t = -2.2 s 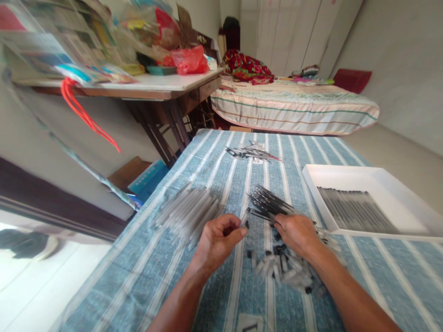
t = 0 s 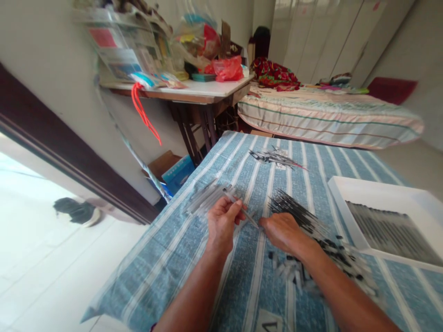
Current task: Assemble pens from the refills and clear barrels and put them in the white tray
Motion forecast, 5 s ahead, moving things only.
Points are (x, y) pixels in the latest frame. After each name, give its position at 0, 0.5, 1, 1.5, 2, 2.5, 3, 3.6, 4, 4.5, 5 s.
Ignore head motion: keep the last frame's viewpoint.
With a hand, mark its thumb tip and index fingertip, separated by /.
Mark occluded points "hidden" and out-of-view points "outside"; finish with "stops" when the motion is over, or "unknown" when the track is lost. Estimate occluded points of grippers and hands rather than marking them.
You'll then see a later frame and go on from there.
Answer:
clear pen barrel: (241, 209) (249, 213) (249, 212) (250, 214) (250, 214) (256, 212) (366, 199) (388, 226) (392, 224) hidden hidden
translucent pen cap: hidden (269, 237) (266, 234) (263, 228) (263, 229) (263, 222) hidden hidden hidden hidden hidden
left hand: (243, 202)/(240, 203) (247, 203)/(245, 205) (248, 203)/(245, 206) (251, 204)/(250, 209) (254, 207)/(252, 210) (264, 209)/(262, 214) (263, 210)/(256, 207) (267, 215)/(261, 211) (264, 214)/(258, 211) (247, 203)/(243, 202) (250, 218)/(251, 215)
right hand: (269, 228)/(267, 231) (270, 239)/(270, 246) (267, 237)/(267, 244) (267, 234)/(268, 243) (268, 234)/(269, 245) (266, 226)/(264, 232) (371, 211)/(368, 216) (386, 227)/(385, 233) (387, 228)/(386, 235) (390, 225)/(392, 233) (323, 222)/(323, 232)

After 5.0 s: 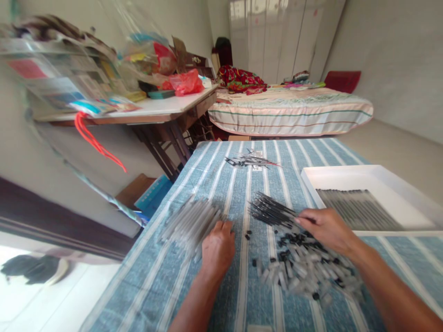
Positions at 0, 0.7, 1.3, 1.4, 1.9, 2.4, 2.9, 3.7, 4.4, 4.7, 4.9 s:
clear pen barrel: (224, 218) (226, 223) (233, 231) (233, 232) (235, 233) (238, 238) (244, 237) (239, 233) (246, 240) (248, 241) (249, 243)
black ink refill: hidden hidden (257, 220) (256, 221) (258, 224) (258, 228) (252, 231) hidden hidden hidden hidden
left hand: (231, 232)/(233, 228) (235, 242)/(237, 242) (239, 234)/(243, 232) (239, 234)/(244, 232) (239, 236)/(244, 232) (243, 242)/(249, 239) (252, 244)/(255, 240) (245, 236)/(247, 223) (252, 246)/(256, 233) (256, 250)/(259, 237) (256, 252)/(260, 240)

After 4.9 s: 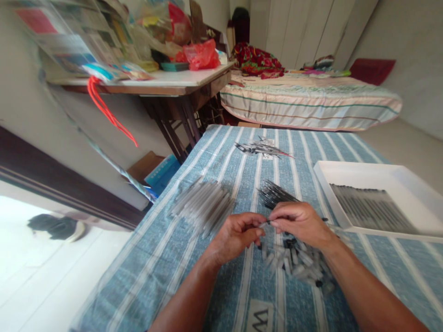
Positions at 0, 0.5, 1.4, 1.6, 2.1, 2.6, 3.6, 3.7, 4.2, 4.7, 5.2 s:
clear pen barrel: (258, 226) (258, 228) (257, 228) (257, 228) (258, 229) (259, 228) (259, 222) (260, 222) (254, 222) (248, 211) (246, 222)
small black end plug: (268, 221) (265, 226) (265, 225) (264, 225) (264, 226) (264, 226) (267, 218) (267, 219) (258, 217) (252, 199) (248, 198)
left hand: (264, 234)/(268, 224) (264, 237)/(270, 234) (262, 235)/(263, 230) (264, 235)/(264, 232) (266, 235)/(264, 233) (266, 236)/(264, 233) (263, 229)/(265, 227) (261, 227)/(264, 232) (259, 230)/(257, 233) (251, 213)/(247, 218) (252, 212)/(248, 215)
right hand: (272, 224)/(270, 225) (270, 226)/(267, 229) (268, 227)/(267, 229) (266, 226)/(270, 233) (265, 225)/(273, 236) (265, 225)/(271, 234) (268, 217)/(274, 227) (268, 218)/(275, 227) (269, 216)/(275, 227) (282, 213)/(285, 218) (285, 221)/(284, 224)

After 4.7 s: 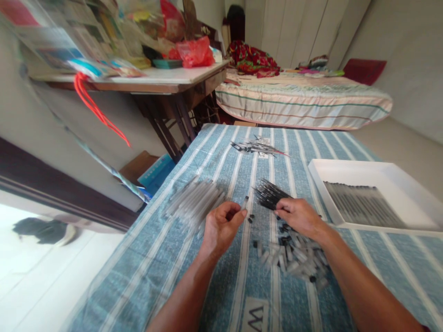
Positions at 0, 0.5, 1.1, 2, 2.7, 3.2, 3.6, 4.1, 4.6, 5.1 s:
clear pen barrel: (243, 210) (240, 221) (238, 217) (234, 212) (234, 210) (236, 210) (239, 211) (274, 187) (359, 195) (373, 200)
translucent pen cap: hidden hidden (263, 251) (261, 233) (256, 224) (254, 221) (253, 220) hidden hidden hidden
small black end plug: (246, 198) (242, 197) (230, 193) (211, 191) (210, 194) (214, 196) (217, 196) (256, 173) hidden hidden
left hand: (245, 212)/(242, 217) (247, 211)/(242, 214) (242, 206)/(239, 204) (228, 200)/(226, 204) (230, 202)/(227, 203) (233, 203)/(231, 205) (236, 203)/(235, 206) (246, 206)/(243, 202) (240, 207)/(235, 203) (236, 205)/(231, 202)
right hand: (277, 211)/(279, 216) (280, 219)/(279, 222) (266, 258)/(263, 259) (260, 234)/(265, 237) (256, 231)/(257, 229) (258, 227)/(260, 230) (255, 225)/(259, 230) (285, 198)/(286, 204) (363, 201)/(363, 203) (361, 201)/(362, 209)

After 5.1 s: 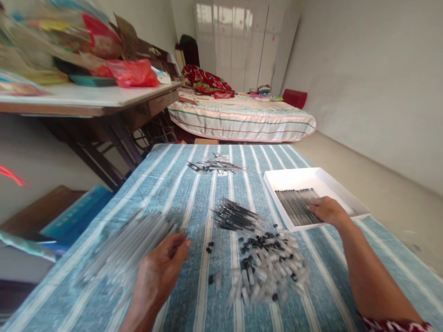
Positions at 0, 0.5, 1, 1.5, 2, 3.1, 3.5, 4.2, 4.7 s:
clear pen barrel: hidden hidden (178, 240) (185, 242) (198, 247) (204, 252) (198, 254) (215, 262) (210, 261)
black ink refill: hidden hidden hidden (232, 230) (227, 233) (208, 245) hidden hidden hidden
left hand: (190, 244)/(186, 240) (175, 246)/(176, 243) (180, 258)/(184, 261) (190, 258)/(195, 259) (198, 254)/(205, 248) (208, 259)/(209, 252) (204, 258)/(205, 252) (216, 271)/(220, 267) (213, 267)/(216, 265)
right hand: (308, 207)/(310, 213) (300, 204)/(304, 207) (243, 237)/(245, 241) (245, 233)/(246, 235) (244, 231)/(245, 233) (228, 258)/(232, 262) (237, 275)/(240, 281) (234, 253)/(232, 261) (220, 277)/(219, 274)

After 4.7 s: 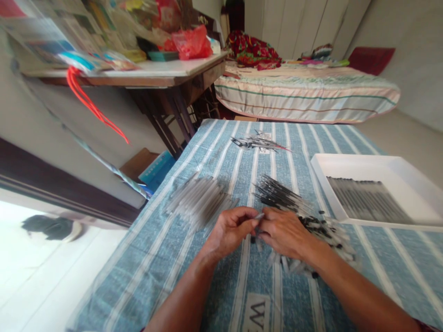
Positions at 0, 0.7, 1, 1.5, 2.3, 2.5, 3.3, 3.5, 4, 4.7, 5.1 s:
left hand: (260, 224)/(261, 223) (254, 220)/(255, 218) (255, 221)/(256, 219) (257, 222)/(259, 222) (257, 222)/(259, 221) (257, 223)/(259, 222) (261, 228)/(261, 231) stops
right hand: (260, 234)/(258, 232) (255, 238)/(251, 240) (266, 214)/(261, 216) (264, 210)/(260, 210) (263, 211)/(259, 212) (263, 212)/(257, 214) (262, 220)/(263, 223) (262, 219)/(270, 230) (261, 219)/(268, 230) (262, 219)/(268, 230) (265, 216)/(272, 226)

